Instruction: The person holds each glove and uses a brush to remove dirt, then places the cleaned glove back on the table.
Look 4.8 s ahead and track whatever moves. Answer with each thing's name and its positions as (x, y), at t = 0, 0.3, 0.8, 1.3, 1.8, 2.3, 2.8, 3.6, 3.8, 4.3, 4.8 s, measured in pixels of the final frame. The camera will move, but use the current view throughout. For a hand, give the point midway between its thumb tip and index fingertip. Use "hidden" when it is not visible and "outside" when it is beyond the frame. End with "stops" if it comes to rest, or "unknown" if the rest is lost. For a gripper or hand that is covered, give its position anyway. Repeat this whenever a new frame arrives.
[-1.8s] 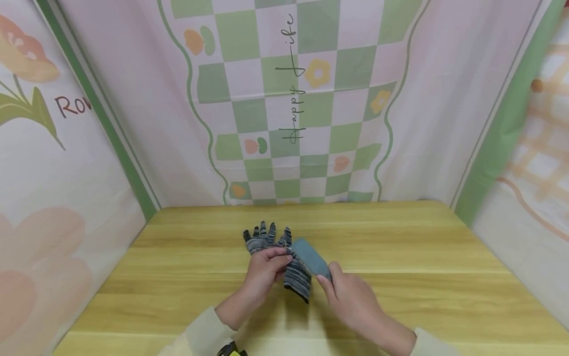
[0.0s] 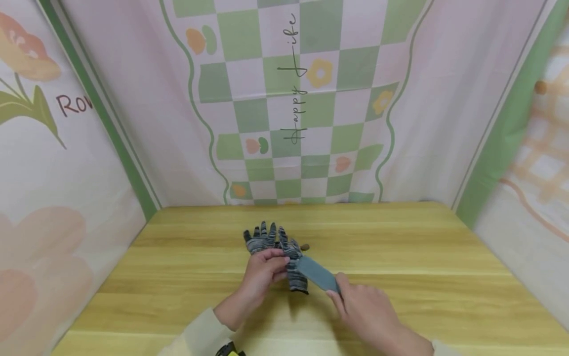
blue-gray cleaning brush: (321, 277) (330, 274) (313, 284) (320, 285) (328, 281) (329, 259) (315, 265) (329, 268) (327, 263) (316, 278) (326, 283)
right hand: (345, 292) (353, 290) (335, 296) (342, 298) (352, 295) (351, 276) (336, 282) (349, 283) (348, 281) (338, 293) (348, 297)

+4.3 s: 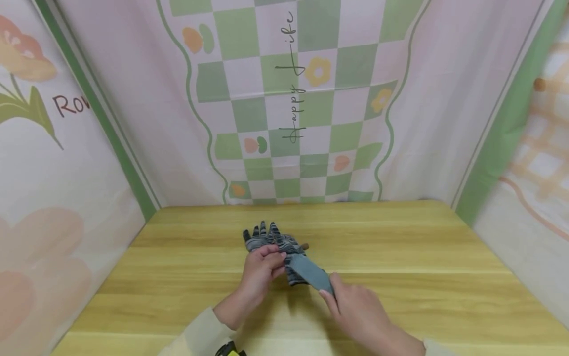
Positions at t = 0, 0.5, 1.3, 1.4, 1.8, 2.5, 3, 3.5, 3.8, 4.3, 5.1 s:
blue-gray cleaning brush: (315, 277) (325, 282) (315, 262) (315, 265) (321, 270) (323, 256) (313, 264) (325, 275) (330, 260) (314, 260) (324, 271)
right hand: (337, 292) (347, 295) (336, 281) (336, 283) (343, 286) (341, 273) (335, 282) (345, 288) (349, 276) (335, 278) (345, 289)

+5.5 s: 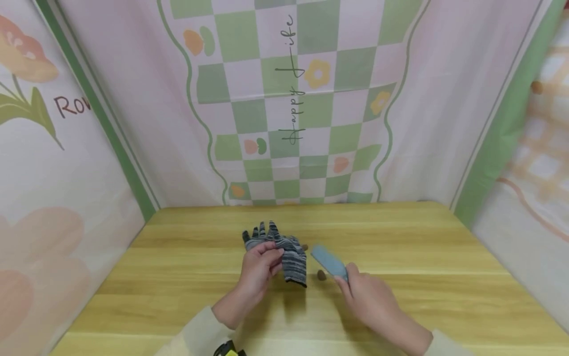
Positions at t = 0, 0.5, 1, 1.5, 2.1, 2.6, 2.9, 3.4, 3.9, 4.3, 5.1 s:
gray striped knit glove: (292, 256) (300, 262) (303, 265) (304, 262) (305, 261) (312, 262) (311, 257) (307, 259) (306, 258) (305, 258) (300, 256)
blue-gray cleaning brush: (333, 265) (320, 248) (314, 250) (315, 251) (316, 255) (321, 248) (323, 242) hidden hidden hidden (328, 258)
left hand: (294, 249) (304, 256) (309, 260) (312, 254) (311, 253) (311, 258) (311, 267) (312, 262) (306, 261) (301, 258) (299, 257)
right hand: (352, 279) (336, 263) (327, 260) (319, 268) (325, 269) (331, 262) (333, 258) (327, 261) (326, 265) (329, 270) (342, 275)

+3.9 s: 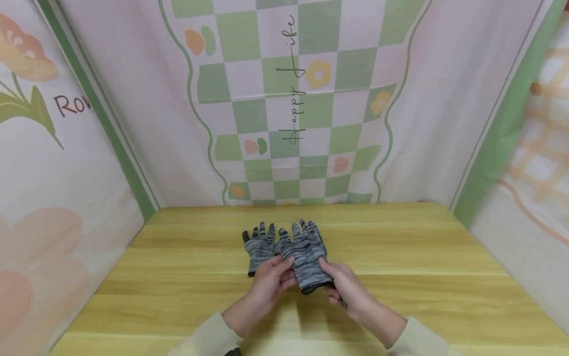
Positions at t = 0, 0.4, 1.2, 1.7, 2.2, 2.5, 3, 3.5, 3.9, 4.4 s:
gray striped knit glove: (306, 258) (305, 258) (300, 256) (295, 253) (290, 250) (291, 248) (297, 253) (295, 253) (291, 250) (287, 246)
blue-gray cleaning brush: hidden hidden (328, 258) (318, 272) (322, 274) (325, 278) (335, 263) (316, 265) (317, 268) (328, 277)
left hand: (306, 262) (301, 258) (299, 257) (302, 253) (301, 256) (300, 256) (301, 255) (302, 254) (297, 253) (289, 246)
right hand: (326, 265) (329, 270) (342, 275) (334, 286) (341, 289) (343, 290) (351, 279) (331, 283) (335, 287) (343, 290)

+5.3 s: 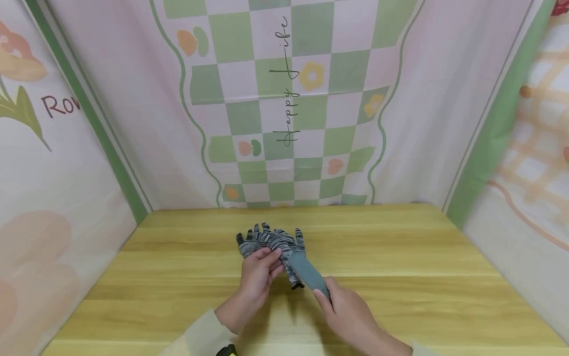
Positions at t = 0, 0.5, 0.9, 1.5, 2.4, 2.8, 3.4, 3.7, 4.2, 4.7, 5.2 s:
blue-gray cleaning brush: (309, 276) (317, 291) (324, 265) (305, 276) (324, 264) (313, 263) (317, 270) (328, 267) (310, 268) (310, 274) (315, 276)
right hand: (327, 291) (337, 302) (341, 284) (324, 292) (342, 281) (329, 280) (335, 288) (344, 282) (326, 286) (327, 291) (334, 295)

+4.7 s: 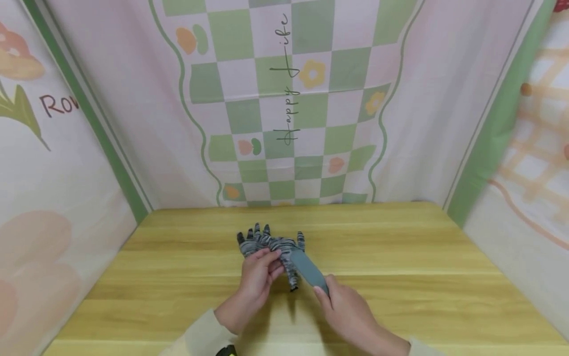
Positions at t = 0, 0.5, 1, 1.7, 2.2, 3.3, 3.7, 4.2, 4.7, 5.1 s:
blue-gray cleaning brush: (311, 273) (316, 275) (321, 260) (317, 267) (325, 263) (308, 279) (315, 292) (317, 260) (313, 266) (317, 269)
right hand: (328, 291) (335, 294) (336, 277) (332, 285) (342, 281) (328, 294) (337, 306) (334, 278) (330, 284) (335, 287)

